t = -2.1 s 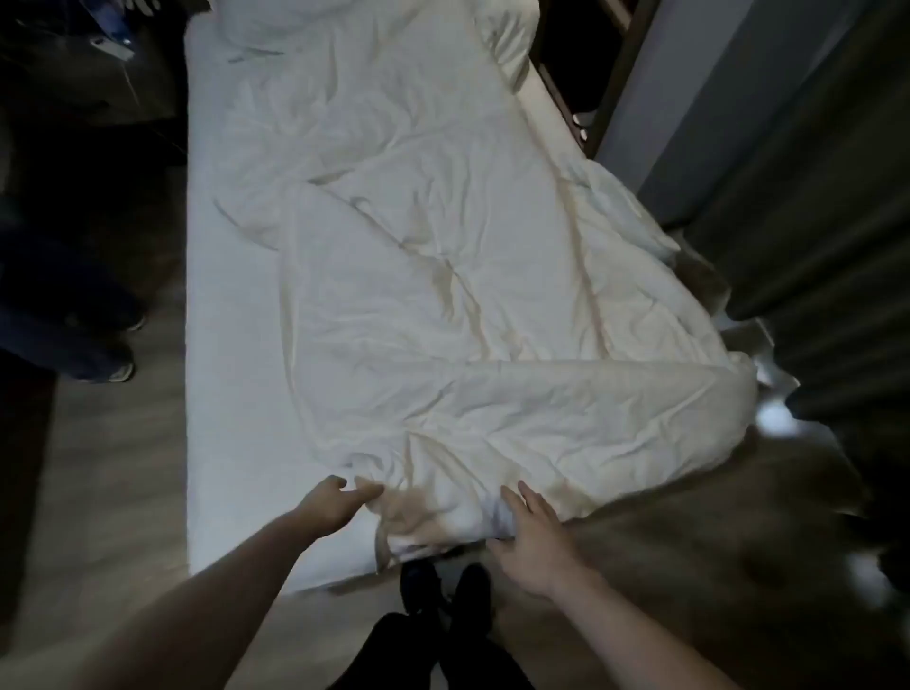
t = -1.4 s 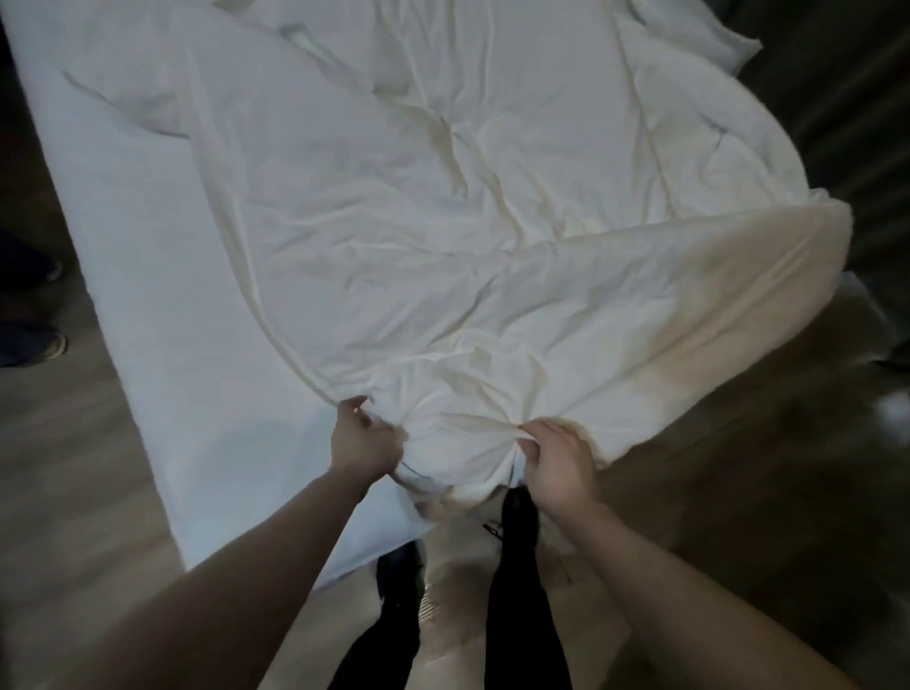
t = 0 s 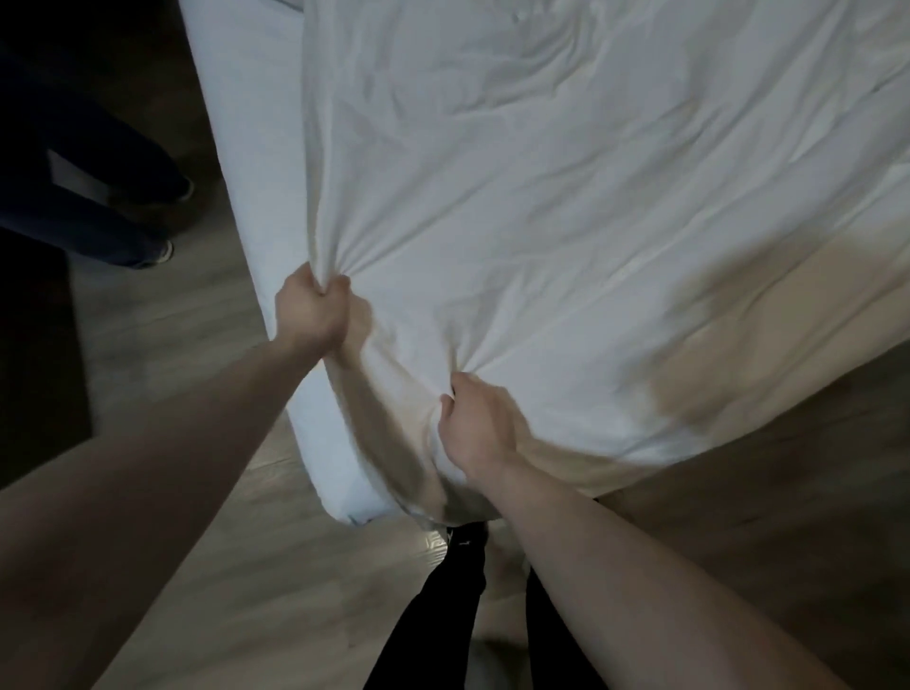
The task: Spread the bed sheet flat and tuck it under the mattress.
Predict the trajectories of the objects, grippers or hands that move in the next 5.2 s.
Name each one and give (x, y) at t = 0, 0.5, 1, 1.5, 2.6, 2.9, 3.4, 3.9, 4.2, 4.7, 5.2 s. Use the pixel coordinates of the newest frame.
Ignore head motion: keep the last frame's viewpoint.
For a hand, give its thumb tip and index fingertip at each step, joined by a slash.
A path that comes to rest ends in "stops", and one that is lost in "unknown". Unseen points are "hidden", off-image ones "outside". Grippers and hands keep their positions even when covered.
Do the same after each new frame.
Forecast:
white duvet sheet: (583, 171) (584, 168) (601, 93) (601, 93) (694, 29) (699, 58) (714, 57) outside outside outside outside
left hand: (335, 276)/(329, 277) (314, 337)/(279, 332) (551, 421)/(534, 331) (754, 277)/(740, 261) outside outside outside outside outside outside outside
right hand: (450, 391)/(454, 390) (434, 444)/(427, 433) (708, 434)/(731, 388) (878, 376)/(884, 346) outside outside outside outside outside outside outside

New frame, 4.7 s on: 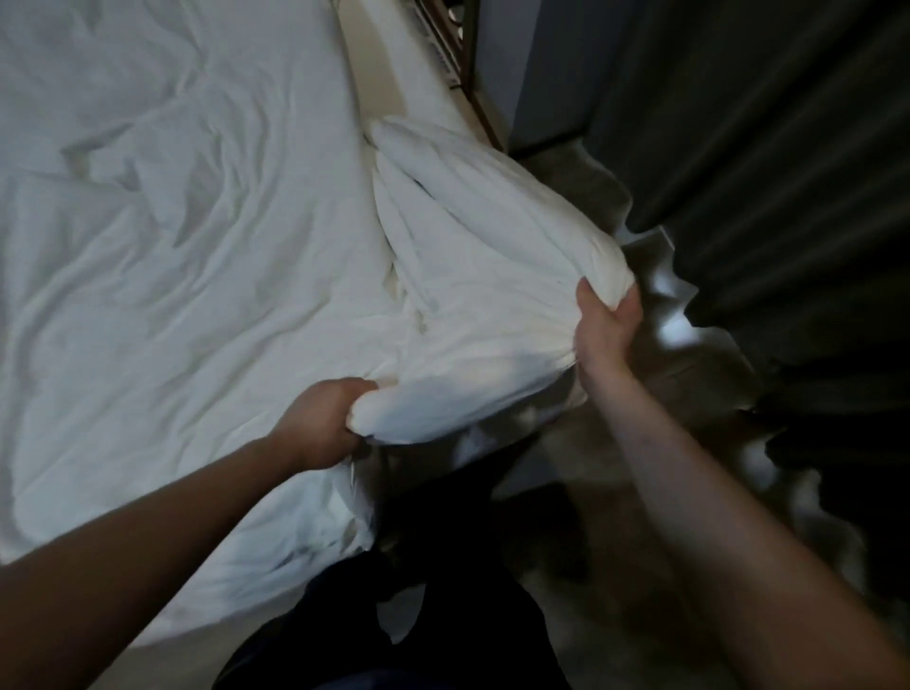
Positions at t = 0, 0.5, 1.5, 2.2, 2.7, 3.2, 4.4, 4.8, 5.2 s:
white duvet sheet: (270, 249) (231, 287) (224, 356) (191, 401) (238, 375) (251, 280) (251, 280) (250, 300) (292, 310)
left hand: (367, 437)/(379, 411) (327, 541)/(353, 495) (55, 601)/(21, 604) outside outside (173, 608)/(180, 578) (443, 389)/(435, 376) (515, 453)/(501, 440) (528, 504)/(507, 484)
right hand: (578, 284)/(612, 276) (564, 493)/(591, 484) (177, 584)/(233, 587) outside outside (330, 597)/(358, 583) (531, 319)/(553, 316) (558, 315)/(565, 313) (717, 312)/(733, 320)

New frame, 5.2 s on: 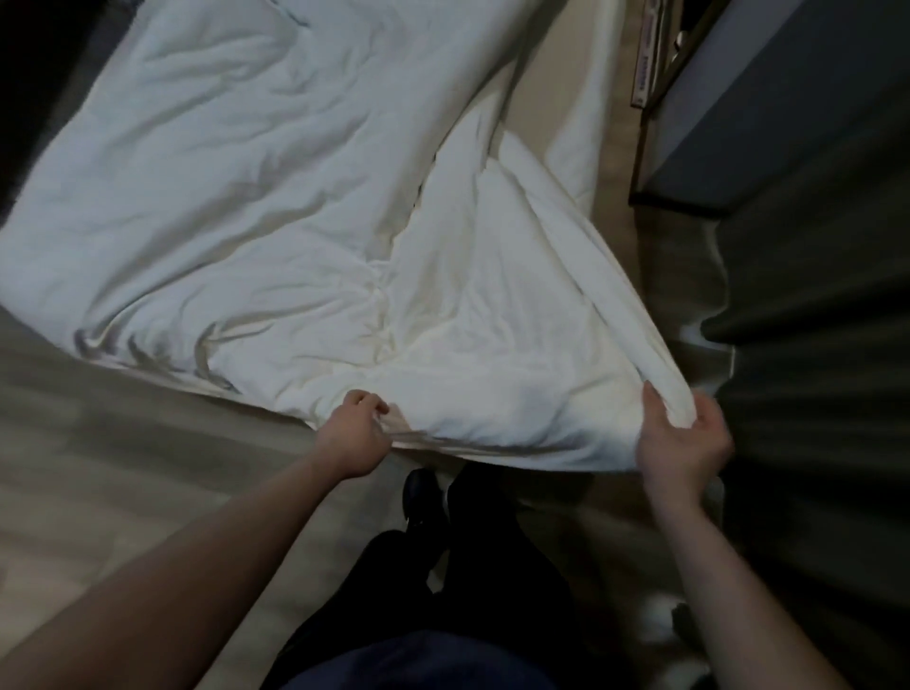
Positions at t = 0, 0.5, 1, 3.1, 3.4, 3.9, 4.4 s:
white duvet sheet: (341, 178) (356, 158) (356, 158) (354, 27) (350, 48) (350, 98) (401, 36)
left hand: (384, 439)/(384, 414) (424, 429)/(419, 402) (592, 311)/(575, 289) outside outside (507, 139)/(482, 144) (654, 77)/(646, 70)
right hand: (651, 386)/(662, 405) (585, 435)/(601, 423) (720, 314)/(719, 292) outside outside (493, 17)/(498, 46) outside

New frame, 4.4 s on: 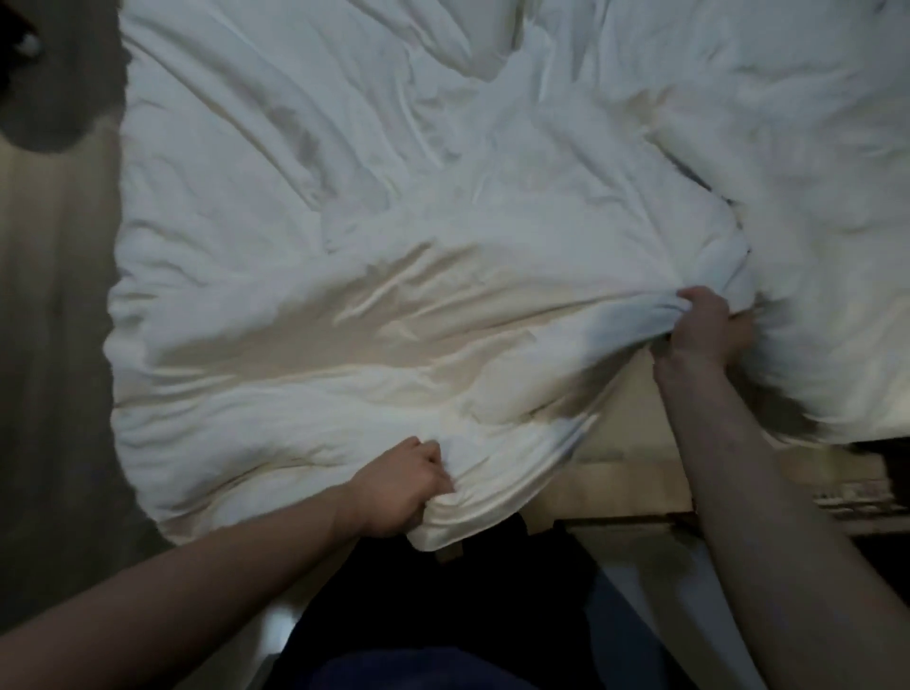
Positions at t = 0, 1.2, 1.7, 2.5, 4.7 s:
white duvet sheet: (469, 185) (648, 118) (748, 104) (764, 95) (866, 206)
left hand: (412, 514)/(425, 501) (879, 338)/(880, 302) outside outside outside
right hand: (679, 285)/(699, 284) outside/(904, 403) outside outside outside

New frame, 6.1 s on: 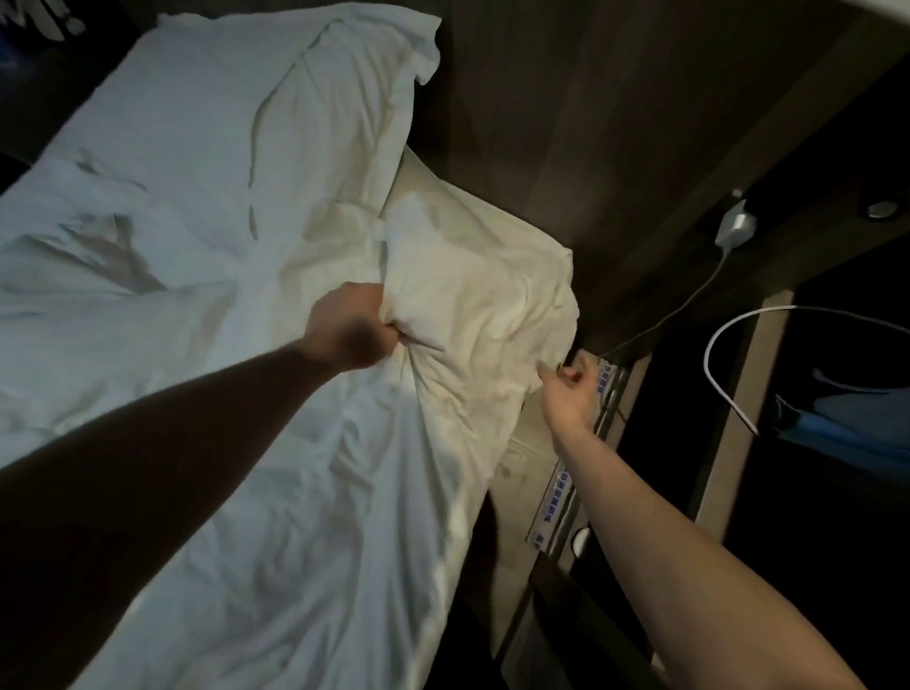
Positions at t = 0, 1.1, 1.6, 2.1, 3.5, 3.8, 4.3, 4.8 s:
white duvet sheet: (284, 477) (312, 528) (251, 543) (228, 518) (70, 646) (70, 646) outside outside
left hand: (389, 331)/(384, 312) (412, 371)/(405, 353) (301, 409)/(291, 373) (195, 299)/(211, 288) outside outside outside outside
right hand: (538, 359)/(572, 353) (523, 428)/(537, 431) (453, 398)/(490, 398) (438, 381)/(482, 360) outside outside outside outside

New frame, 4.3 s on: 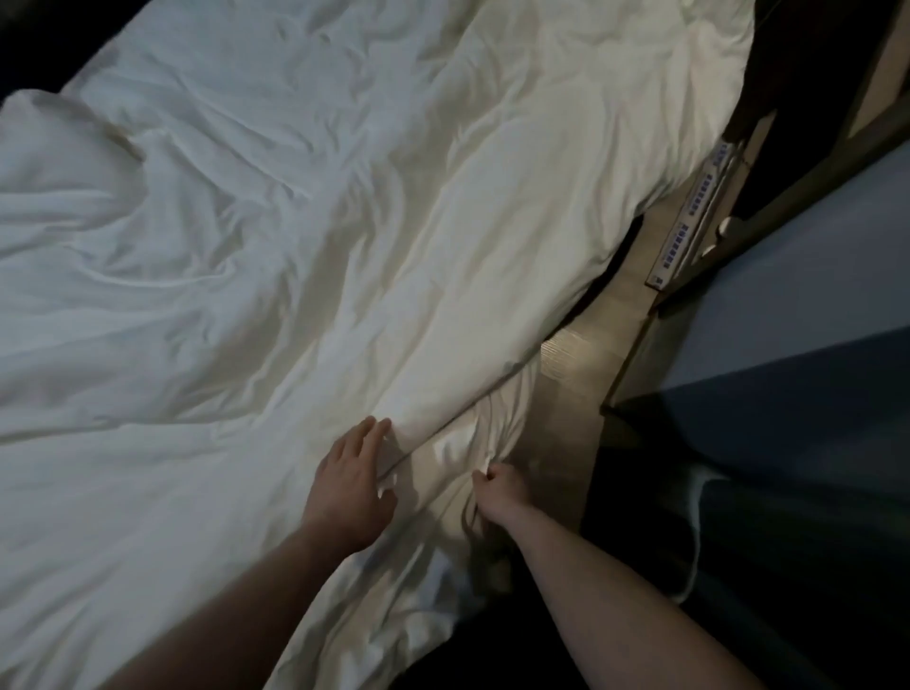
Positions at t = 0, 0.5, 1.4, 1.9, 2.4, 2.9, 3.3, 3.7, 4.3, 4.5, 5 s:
white duvet sheet: (284, 270) (278, 286) (218, 325) (206, 334) (213, 350) (220, 307) (220, 307) (220, 307) (220, 307) (221, 330) (220, 339)
left hand: (395, 488)/(384, 418) (361, 584)/(354, 500) outside outside outside outside outside outside outside outside outside
right hand: (473, 473)/(475, 481) (567, 643)/(558, 657) outside outside outside outside outside outside outside outside outside

